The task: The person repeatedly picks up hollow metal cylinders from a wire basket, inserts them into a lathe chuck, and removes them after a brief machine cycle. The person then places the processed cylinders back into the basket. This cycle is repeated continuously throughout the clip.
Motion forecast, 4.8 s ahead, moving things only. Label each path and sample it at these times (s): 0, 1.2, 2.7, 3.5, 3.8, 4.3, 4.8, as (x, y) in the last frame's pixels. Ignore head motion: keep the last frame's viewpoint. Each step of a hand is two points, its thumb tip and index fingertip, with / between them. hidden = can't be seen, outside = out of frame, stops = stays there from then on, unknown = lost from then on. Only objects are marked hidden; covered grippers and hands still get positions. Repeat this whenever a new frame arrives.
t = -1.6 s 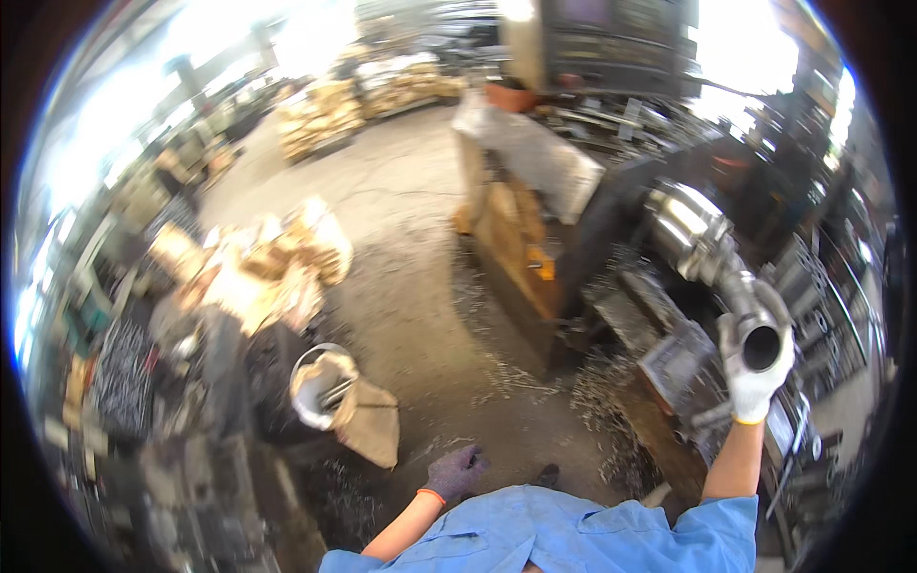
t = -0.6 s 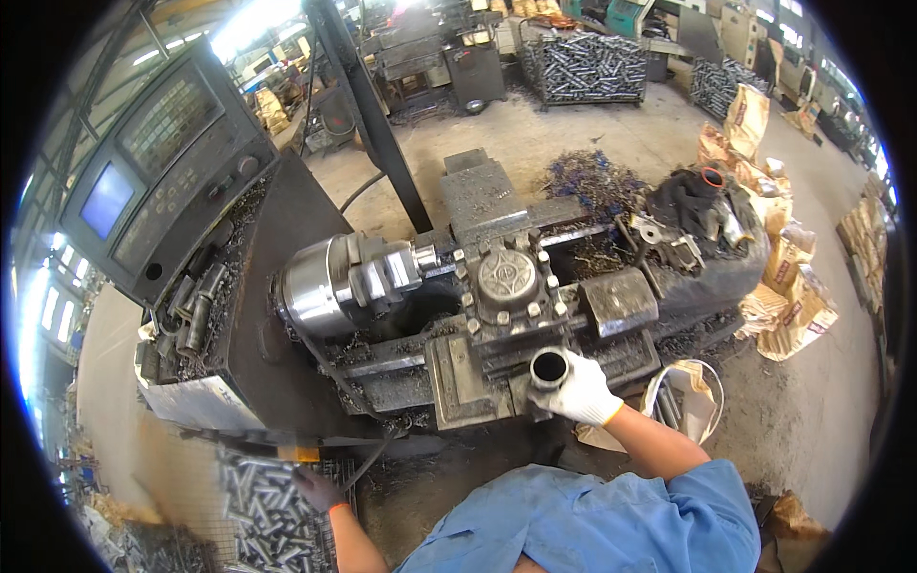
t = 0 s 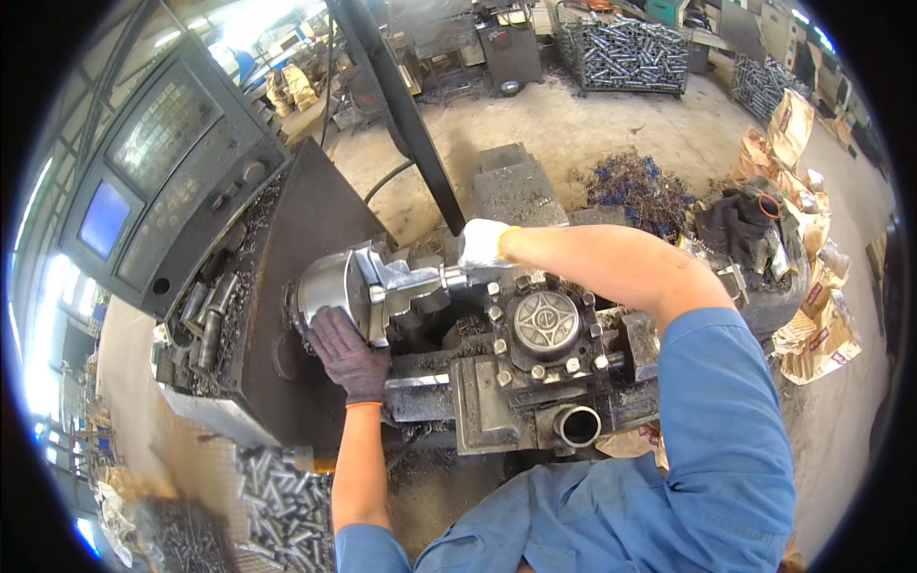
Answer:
flared steel tube: (567, 427) (567, 427) (567, 427) (407, 440) (397, 346) (465, 274) (448, 268)
flared steel tube: (454, 276) (487, 243) (686, 410) hidden hidden hidden hidden
steel half sleeve: hidden (506, 235) (450, 454) (408, 436) (414, 356) hidden hidden
steel half sleeve: hidden (507, 221) (490, 409) (456, 400) (423, 338) hidden hidden
left hand: (380, 334)/(333, 311) (374, 283)/(335, 250) (434, 423)/(462, 417) (382, 395)/(420, 390) (364, 405)/(365, 362) (356, 477)/(372, 469) (319, 475)/(334, 480)
right hand: (469, 269)/(483, 261) (539, 248)/(531, 212) (670, 421)/(684, 396) (453, 420)/(469, 394) (423, 387)/(424, 311) (491, 296)/(479, 262) (471, 285)/(448, 245)

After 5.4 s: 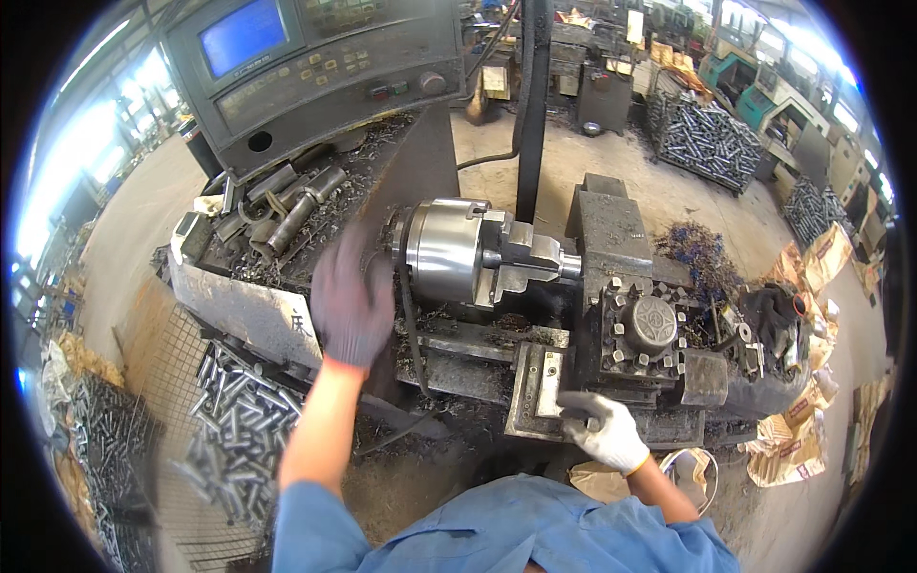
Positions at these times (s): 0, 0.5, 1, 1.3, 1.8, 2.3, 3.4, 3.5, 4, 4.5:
left hand: (375, 266)/(349, 227) (433, 206)/(410, 165) outside outside outside outside outside outside unknown
right hand: (569, 425)/(566, 402) (553, 458)/(545, 439) (511, 466)/(495, 456) (437, 524)/(426, 516) (413, 536)/(407, 527) outside unknown

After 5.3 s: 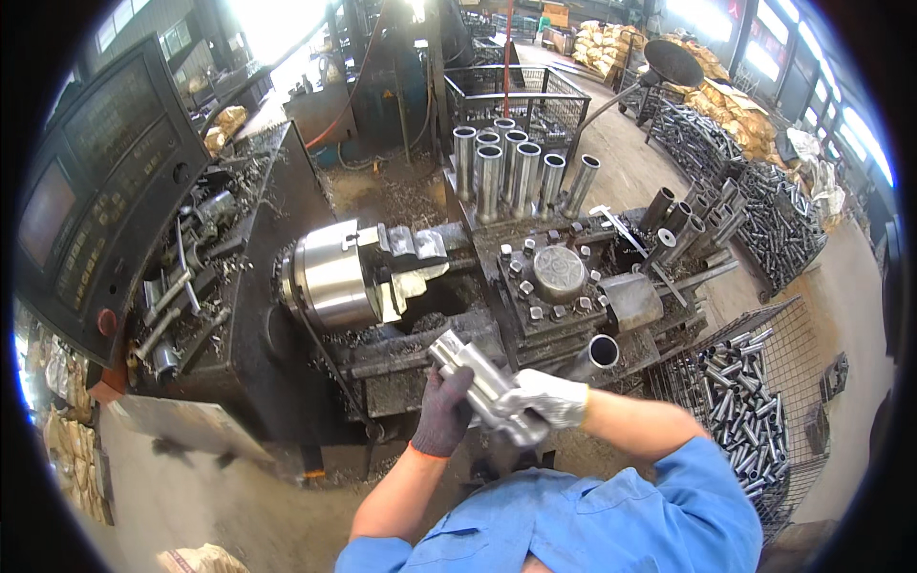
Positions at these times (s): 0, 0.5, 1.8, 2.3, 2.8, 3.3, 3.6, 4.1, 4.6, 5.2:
flared steel tube: (484, 387) (517, 419) (584, 367) (584, 367) (584, 367) (584, 367) (584, 367) (584, 367) (584, 367) outside
flared steel tube: (590, 358) (590, 358) (424, 416) (454, 236) (456, 256) (443, 245) (456, 249) (456, 249) (456, 249) hidden
steel half sleeve: (476, 394) (458, 432) (415, 426) (468, 247) hidden hidden hidden hidden hidden hidden
steel half sleeve: (490, 378) (484, 387) (461, 386) (465, 226) hidden hidden hidden hidden hidden hidden
left hand: (462, 371)/(466, 345) (436, 403)/(453, 399) (364, 397)/(409, 377) (403, 374)/(402, 352) (323, 492)/(330, 485) (289, 491)/(309, 497) (286, 487)/(281, 494) (151, 288)/(122, 263) (446, 510)/(443, 517) outside
right hand: (497, 400)/(491, 412) (527, 458)/(509, 423) (470, 405)/(470, 372) (515, 254)/(485, 202) (484, 277)/(474, 254) (452, 272)/(427, 243) (537, 231)/(523, 200) (660, 337)/(656, 323) (597, 384)/(592, 352) outside

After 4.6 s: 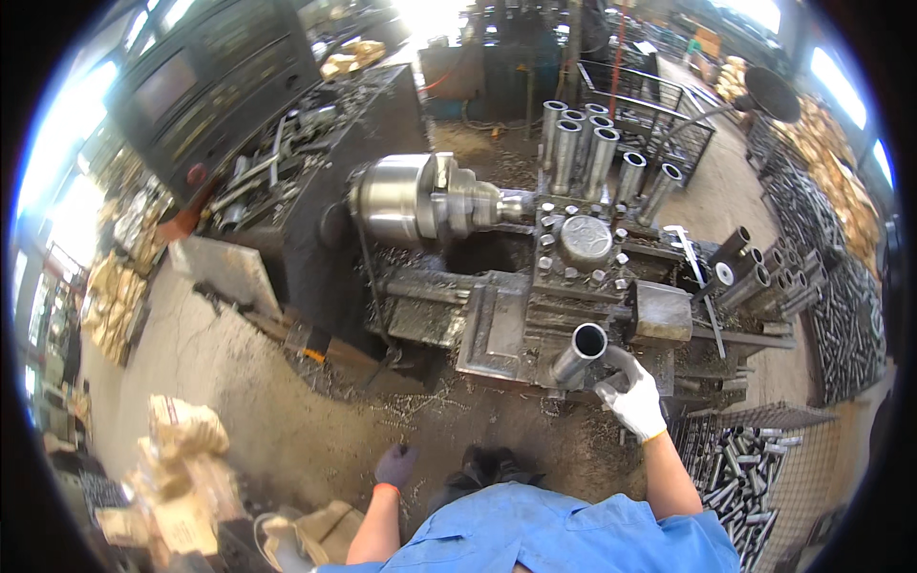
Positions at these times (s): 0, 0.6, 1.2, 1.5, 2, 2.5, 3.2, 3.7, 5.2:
flared steel tube: (579, 355) (355, 529) outside stops
left hand: (415, 450)/(411, 456) outside outside outside outside unknown
right hand: (597, 387)/(607, 356) (380, 510)/(380, 506) outside outside unknown

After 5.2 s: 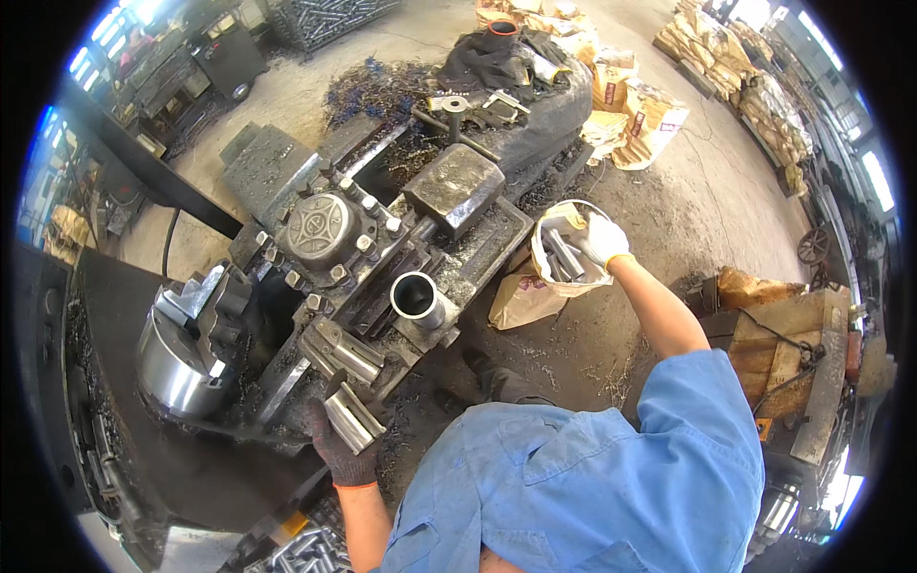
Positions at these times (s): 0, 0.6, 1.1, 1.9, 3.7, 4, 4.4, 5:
flared steel tube: (423, 305) (339, 427) (238, 363) (262, 259) hidden hidden hidden hidden
steel half sleeve: (352, 418) (344, 434) (254, 371) hidden hidden hidden hidden hidden
steel half sleeve: (344, 351) (344, 351) (261, 342) hidden hidden hidden hidden hidden
left hand: (304, 408)/(344, 379) (312, 403)/(335, 389) (237, 401)/(218, 364) (315, 547)/(328, 534) (675, 481)/(683, 472) (744, 386)/(741, 377) (742, 400)/(737, 400) outside
right hand: (576, 238)/(581, 226) (381, 374)/(372, 340) (270, 408)/(259, 347) (291, 258)/(284, 235) (454, 510)/(446, 511) (527, 550)/(519, 548) (542, 551)/(537, 548) outside

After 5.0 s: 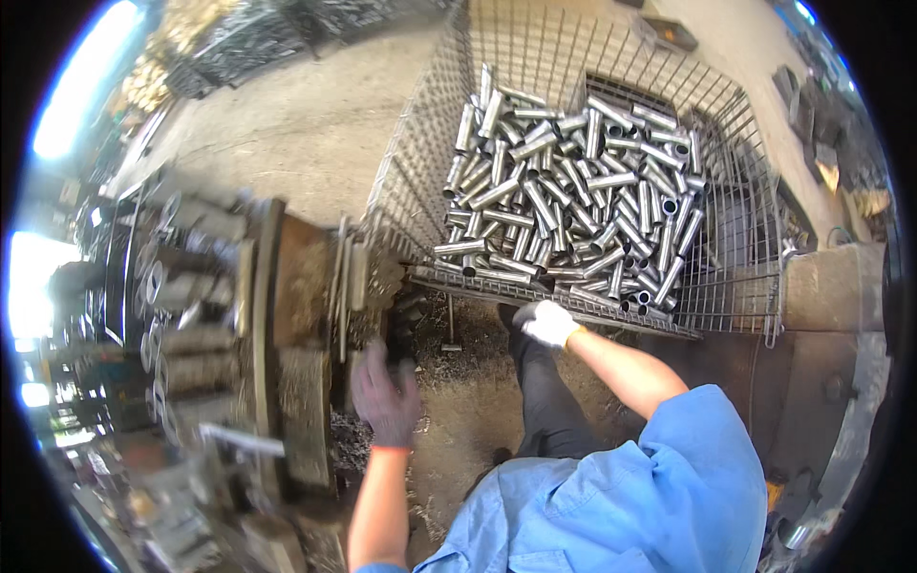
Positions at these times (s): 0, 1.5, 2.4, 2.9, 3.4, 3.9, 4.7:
flared steel tube: hidden (449, 316) outside outside outside stops
left hand: (403, 370)/(377, 349) (463, 336)/(461, 345) outside outside outside outside outside
right hand: (524, 329)/(517, 321) (502, 295)/(503, 292) outside outside outside (231, 521)/(226, 510) outside/(257, 563)

